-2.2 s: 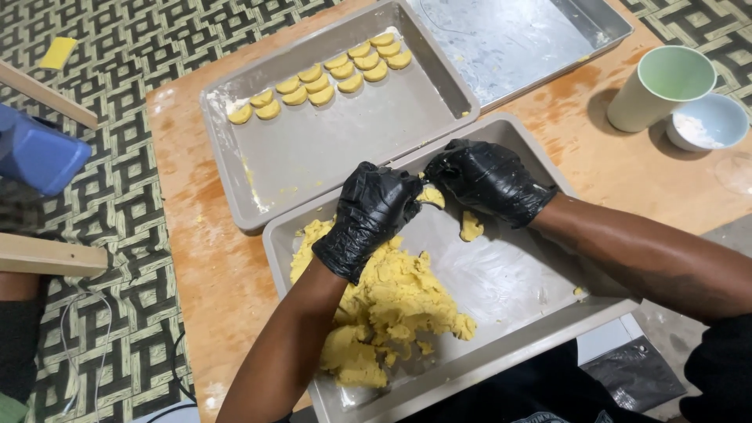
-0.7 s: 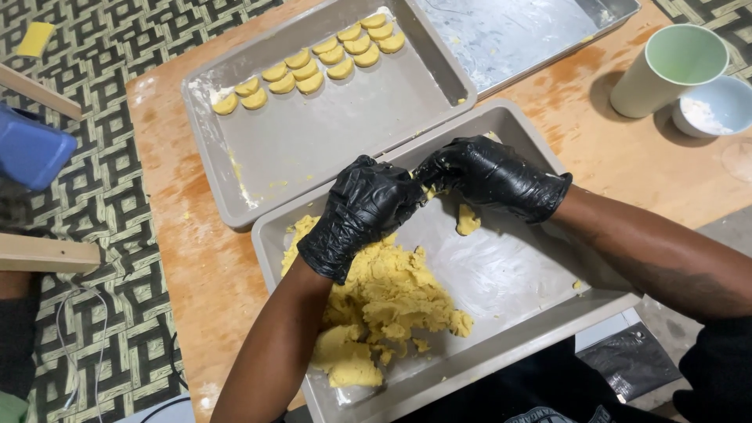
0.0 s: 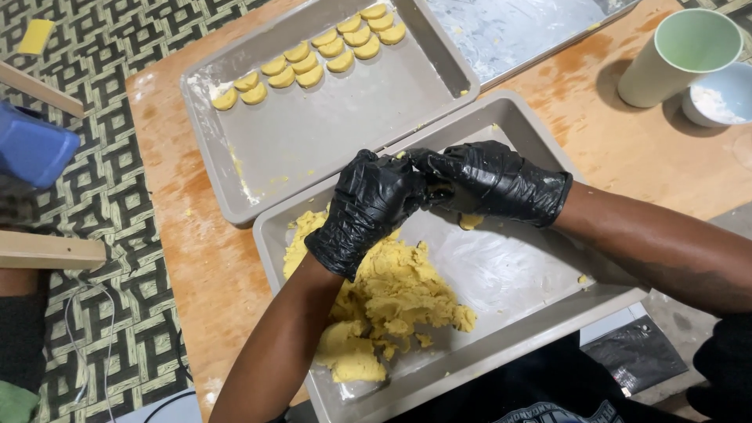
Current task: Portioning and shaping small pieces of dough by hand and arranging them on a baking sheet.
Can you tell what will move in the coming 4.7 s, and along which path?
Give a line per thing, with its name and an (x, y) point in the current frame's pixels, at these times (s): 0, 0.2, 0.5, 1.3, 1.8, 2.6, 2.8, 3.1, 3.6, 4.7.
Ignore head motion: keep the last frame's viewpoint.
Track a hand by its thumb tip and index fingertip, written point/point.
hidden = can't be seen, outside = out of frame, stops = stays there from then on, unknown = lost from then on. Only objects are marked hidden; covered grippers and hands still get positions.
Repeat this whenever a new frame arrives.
left hand: (418, 197)/(409, 194) (418, 197)/(410, 191) (416, 198)/(407, 194) (409, 195)/(403, 194) (408, 194)/(400, 196) (408, 195)/(397, 199) (410, 199)/(400, 201) (411, 199)/(399, 200) (412, 209)/(403, 197) (398, 187)/(391, 183)
right hand: (433, 205)/(423, 164) (438, 213)/(427, 187) (455, 201)/(429, 164) (424, 175)/(423, 157) (442, 174)/(433, 173) (438, 178)/(433, 166) (440, 189)/(432, 173) (430, 194)/(418, 173) (437, 206)/(421, 173) (438, 257)/(407, 189)

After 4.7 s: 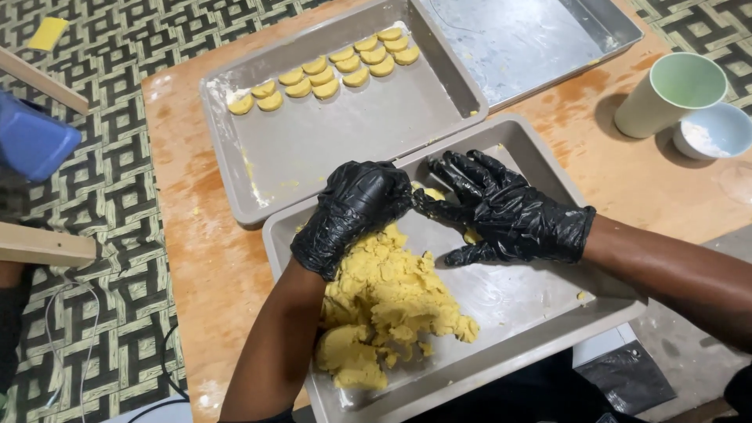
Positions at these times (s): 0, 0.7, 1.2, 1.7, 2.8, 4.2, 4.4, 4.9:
right hand: (441, 269)/(415, 201) (441, 262)/(414, 184) (440, 259)/(417, 181) (436, 259)/(415, 184) (436, 242)/(415, 185) (436, 262)/(408, 197) (438, 260)/(412, 192) (440, 255)/(414, 188)

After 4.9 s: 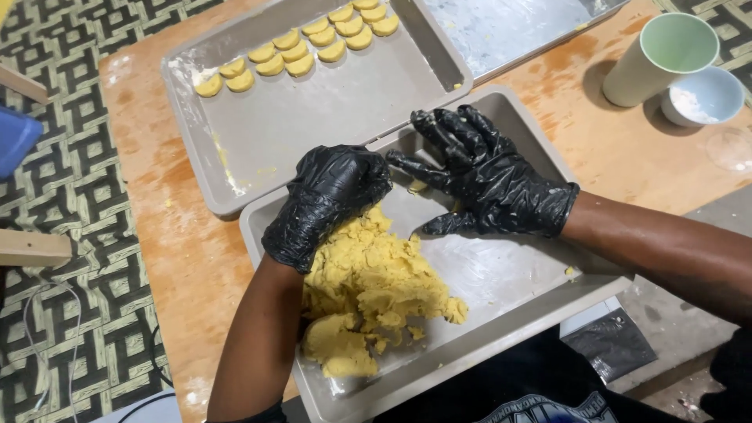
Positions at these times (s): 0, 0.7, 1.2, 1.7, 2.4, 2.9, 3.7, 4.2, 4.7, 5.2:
small yellow dough piece: (417, 184) (417, 184) (417, 184) (417, 184) (417, 184) (417, 184) (417, 184) (430, 176) (418, 170) (419, 167)
left hand: (385, 187)/(384, 172) (381, 187)/(379, 175) (387, 189)/(385, 171) (393, 205)/(385, 198) (408, 224)/(395, 207) (407, 223)/(392, 204) (400, 205)/(386, 202) (407, 223)/(396, 217) (388, 211)/(380, 209) (415, 200)/(403, 181)
right hand: (427, 239)/(398, 169) (423, 236)/(396, 160) (421, 212)/(433, 188) (430, 217)/(427, 189) (427, 241)/(398, 166) (422, 238)/(398, 166) (433, 188)/(438, 163) (423, 206)/(429, 171) (435, 179)/(434, 165) (437, 180)/(444, 191)

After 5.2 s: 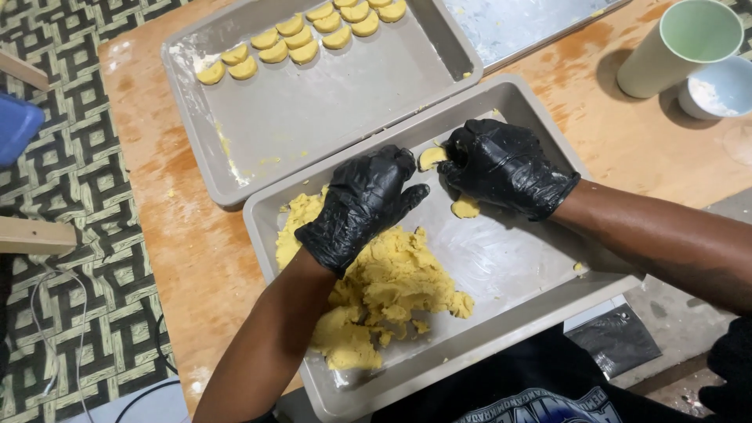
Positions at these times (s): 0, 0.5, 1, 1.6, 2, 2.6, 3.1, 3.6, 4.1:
small yellow dough piece: (431, 156) (429, 165) (431, 182) (429, 184) (436, 185) (450, 189) (435, 207) hidden hidden
small metal cookie cutter: hidden hidden hidden hidden hidden hidden hidden (443, 155) (426, 167)
left hand: (422, 192)/(410, 173) (417, 185)/(409, 176) (409, 182)/(409, 172) (417, 199)/(415, 180) (404, 174)/(404, 170) (394, 174)/(393, 164) (396, 161)/(399, 139) (433, 170)/(414, 108) (423, 174)/(419, 135)
right hand: (444, 172)/(451, 183) (444, 176)/(436, 164) (435, 191)/(432, 166) (432, 193)/(428, 174) (421, 187)/(420, 177) (426, 191)/(417, 138) (425, 210)/(401, 177) (442, 137)/(416, 132) (453, 156)/(425, 146)

